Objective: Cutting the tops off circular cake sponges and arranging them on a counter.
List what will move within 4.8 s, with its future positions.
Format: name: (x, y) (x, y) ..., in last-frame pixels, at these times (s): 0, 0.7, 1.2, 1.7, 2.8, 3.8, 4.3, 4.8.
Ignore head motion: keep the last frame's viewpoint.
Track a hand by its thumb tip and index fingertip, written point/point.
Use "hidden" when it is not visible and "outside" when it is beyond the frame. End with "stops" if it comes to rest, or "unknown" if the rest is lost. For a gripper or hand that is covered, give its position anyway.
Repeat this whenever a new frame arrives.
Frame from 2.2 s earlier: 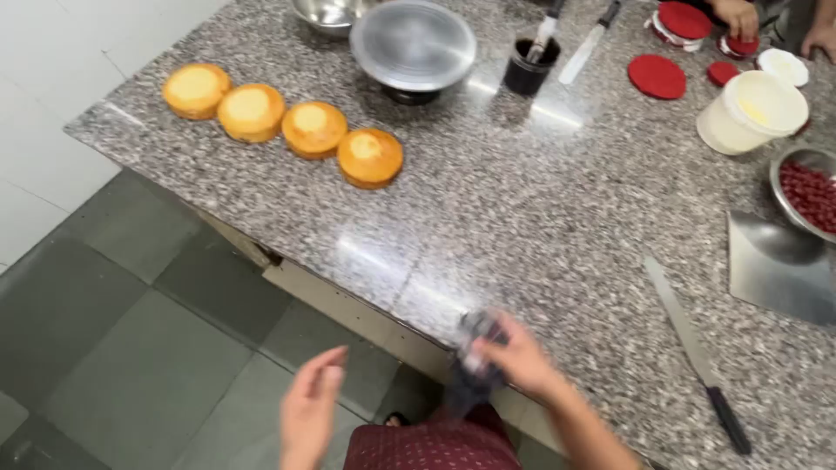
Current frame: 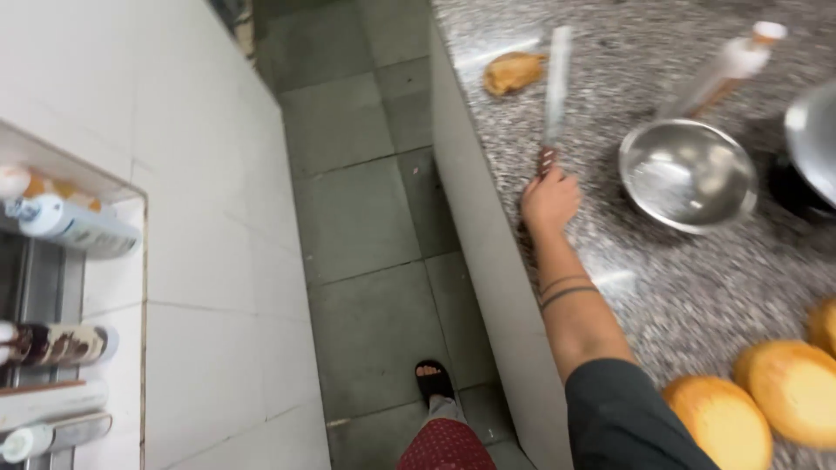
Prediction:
long knife with brown wooden handle: (555, 107) hidden hidden hidden outside outside outside outside

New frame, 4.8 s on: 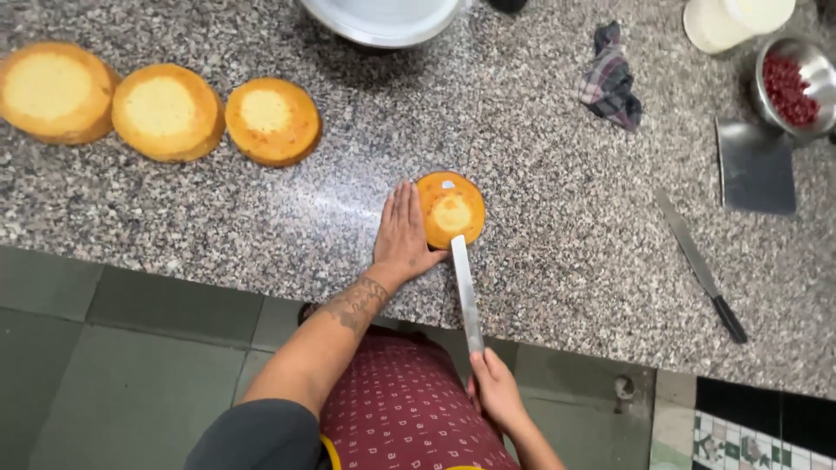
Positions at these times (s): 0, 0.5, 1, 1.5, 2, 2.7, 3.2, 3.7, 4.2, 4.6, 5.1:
long knife with brown wooden handle: (470, 311) (460, 313) (448, 308) (451, 305) (396, 289) (378, 277) (370, 317) (354, 313) (345, 291) (333, 296) (359, 358)
small round golden sponge cake: (273, 121) (273, 121) (273, 121) (241, 145) (324, 208) (335, 233) (329, 219) stops
thin round sponge slice: hidden hidden (451, 212) (493, 215) stops
left hand: (448, 252)/(410, 185) (441, 250)/(403, 187) (361, 271)/(328, 215) (245, 120)/(213, 99) (317, 260)/(277, 182) (332, 281)/(323, 201) (330, 278)/(333, 216) (328, 275)/(333, 215) (323, 270)/(286, 188) (323, 263)/(284, 186) (283, 276)/(252, 213)
right hand: (473, 343)/(470, 355) (466, 350)/(463, 363) (453, 351)/(451, 367) (447, 338)/(436, 353) (402, 327)/(398, 344) (375, 303)/(367, 317) (360, 359)/(354, 376) (345, 347)/(341, 362) (337, 347)/(333, 362) (328, 337)/(327, 355) (356, 414)/(355, 437)

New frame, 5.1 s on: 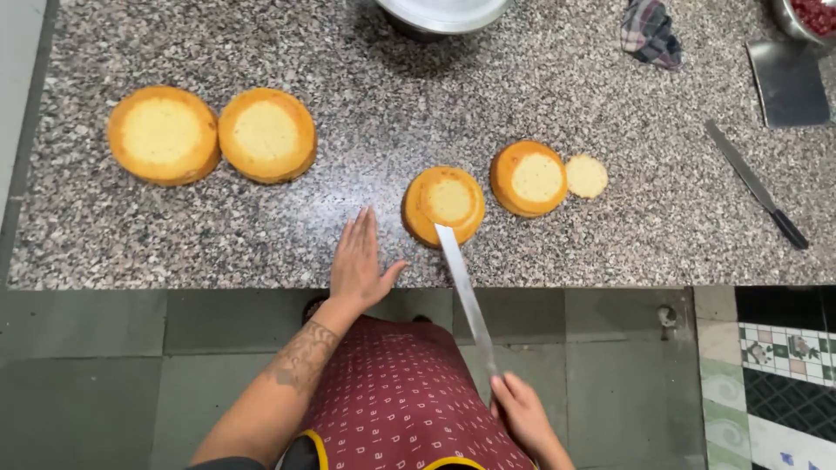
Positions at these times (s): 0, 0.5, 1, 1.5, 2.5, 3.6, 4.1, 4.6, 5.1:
long knife with brown wooden handle: (478, 326) (502, 296) (616, 251) (565, 316) (528, 324) (553, 331) (539, 334) (549, 341) (575, 380)
thin round sponge slice: (585, 175) (585, 175) (585, 175) (585, 175) (554, 219) (564, 234) (558, 244) (573, 221) (588, 184)
thin round sponge slice: (448, 198) (482, 167) (619, 142) (579, 164) (556, 216) (572, 226) (626, 201) stops
left hand: (406, 263)/(369, 211) (400, 260)/(372, 215) (400, 252)/(375, 209) (399, 250)/(376, 209) (550, 244)/(553, 231) (568, 216)/(570, 210) (579, 225)/(580, 198) (574, 219)/(568, 208) (593, 177)/(580, 171)
right hand: (493, 375)/(495, 395) (511, 334)/(505, 352) (602, 309)/(620, 285) (566, 340)/(552, 337) (532, 357)/(519, 349) (566, 367)/(551, 363) (557, 379)/(542, 376) (566, 384)/(550, 383) (578, 423)/(564, 419)

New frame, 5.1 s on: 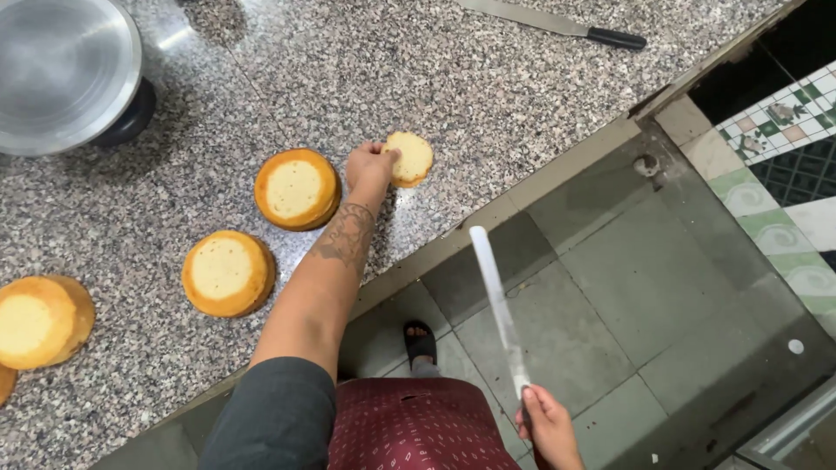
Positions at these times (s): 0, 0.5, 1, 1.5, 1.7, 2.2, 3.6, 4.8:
long knife with brown wooden handle: (511, 347) (541, 341) (508, 287) (337, 302) (314, 299) (331, 321) (246, 346) (207, 359)
small round golden sponge cake: (227, 273) (227, 273) (227, 273) (237, 283) (190, 206) (202, 191) stops
large round golden sponge cake: (42, 321) (42, 321) (42, 321) (42, 321) (42, 321) (59, 310) (149, 326) (156, 319)
left hand: (397, 152)/(386, 151) (444, 189)/(410, 142) (415, 328)/(385, 275) (225, 312)/(280, 300) (210, 265)/(266, 254) (51, 278)/(27, 279) (134, 315)/(105, 309) (109, 329)/(92, 320)
right hand: (527, 393)/(516, 393) (546, 377)/(534, 378) (517, 341)/(509, 346) (365, 347)/(363, 350) (343, 359)/(341, 361) (355, 367)/(355, 370) (266, 371)/(285, 376) (238, 384)/(256, 386)

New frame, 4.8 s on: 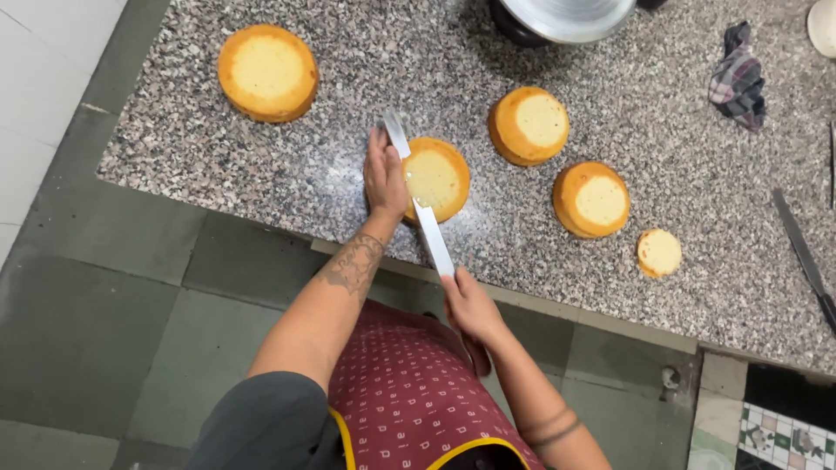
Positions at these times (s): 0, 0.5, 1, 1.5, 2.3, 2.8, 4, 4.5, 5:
long knife with brown wooden handle: (434, 243) (479, 308) (545, 314) (661, 339) (616, 330) (599, 320) (550, 277) (520, 291) (515, 271)
large round golden sponge cake: (430, 180) (428, 184) (409, 178) (405, 171) (435, 184) (439, 102) stops
large round golden sponge cake: (268, 73) (268, 73) (268, 73) (268, 73) (268, 73) (268, 73) (467, 206) (490, 212) (488, 208)
thin round sponge slice: hidden (450, 193) (554, 190) (681, 234) (667, 261) stops
left hand: (391, 152)/(375, 129) (377, 150)/(374, 131) (375, 150)/(367, 129) (370, 139)/(370, 124) (427, 196)/(394, 152) (453, 152)/(440, 86) (442, 212)/(413, 176) (483, 190)/(476, 165) (482, 186)/(474, 164)
right hand: (446, 284)/(450, 296) (492, 358)/(489, 371) (547, 363)/(534, 363) (636, 390)/(658, 376) (586, 365)/(603, 347) (569, 356)/(586, 336) (528, 326)/(521, 319) (518, 323)/(513, 338) (511, 302)/(508, 317)

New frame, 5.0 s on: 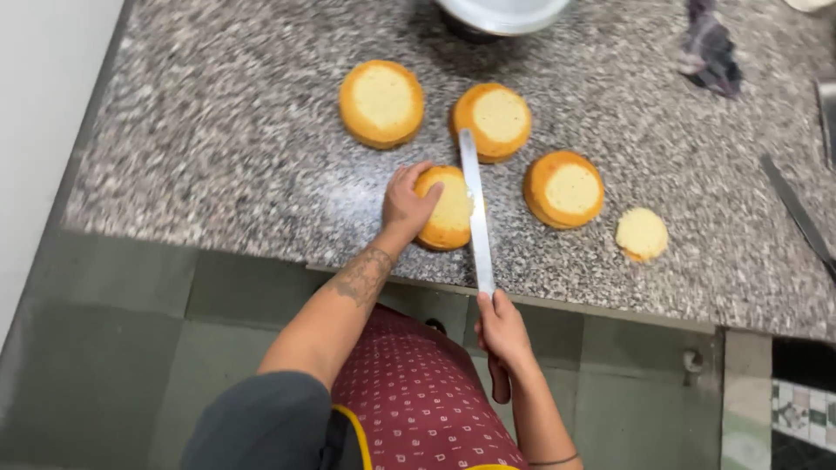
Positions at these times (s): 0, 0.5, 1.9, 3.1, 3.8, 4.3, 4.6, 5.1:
long knife with brown wooden handle: (483, 265) (472, 253) (451, 285) (481, 322) (640, 332) (643, 328) (617, 321) (533, 302)
large round golden sponge cake: (444, 206) (448, 207) (450, 205) (448, 208) (442, 205) (446, 205) (459, 207) (458, 215)
thin round sponge slice: hidden hidden hidden (459, 203) (705, 198) (652, 226) stops
left hand: (436, 184)/(426, 163) (434, 183)/(426, 157) (403, 165)/(393, 149) (449, 202)/(421, 154) (421, 178)/(416, 154) (419, 176)/(414, 155) (431, 179)/(412, 153) (455, 212)/(432, 190)
right hand: (483, 297)/(483, 312) (473, 290)/(475, 303) (456, 322)/(461, 336) (488, 378)/(483, 390) (611, 378)/(608, 374) (615, 376)/(636, 360) (585, 365)/(603, 346) (521, 351)/(531, 328)

